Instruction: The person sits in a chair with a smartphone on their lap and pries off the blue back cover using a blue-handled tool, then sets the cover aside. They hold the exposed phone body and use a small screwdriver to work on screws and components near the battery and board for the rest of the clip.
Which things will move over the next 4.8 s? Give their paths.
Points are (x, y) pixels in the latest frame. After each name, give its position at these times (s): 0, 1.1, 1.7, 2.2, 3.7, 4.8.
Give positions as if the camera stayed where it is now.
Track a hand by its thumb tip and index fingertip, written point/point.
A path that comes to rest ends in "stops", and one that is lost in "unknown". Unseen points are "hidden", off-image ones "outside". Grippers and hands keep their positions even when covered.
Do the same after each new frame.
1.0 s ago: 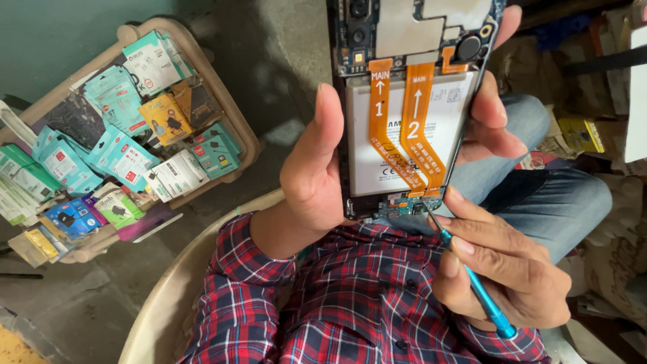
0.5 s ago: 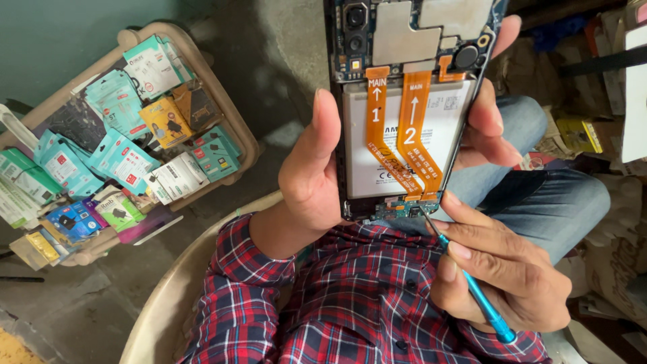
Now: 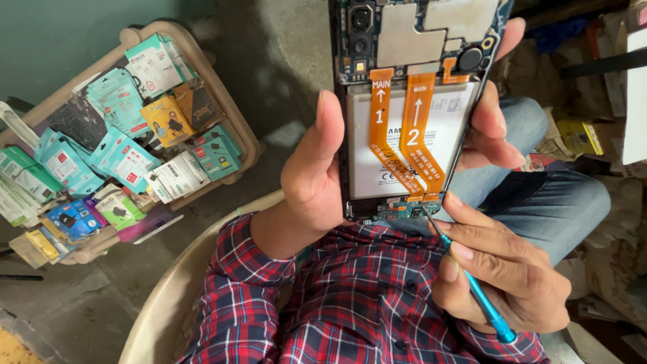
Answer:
opened smartphone with orange flex cables: (407, 106) (397, 96) (403, 92) (405, 95) (410, 96) (405, 100)
small blue-handled screwdriver: (469, 277) (467, 269) (575, 264) (558, 250) (553, 219) (553, 201)
left hand: (313, 95)/(462, 73) (317, 79)/(455, 76) (316, 74)/(453, 75) (323, 73)/(455, 74) (338, 67)/(463, 71) (336, 68)/(456, 74)
right hand: (450, 250)/(471, 240) (446, 247)/(468, 236) (499, 251)/(510, 222) (492, 229)/(504, 211) (483, 203)/(492, 198) (490, 200)/(498, 193)

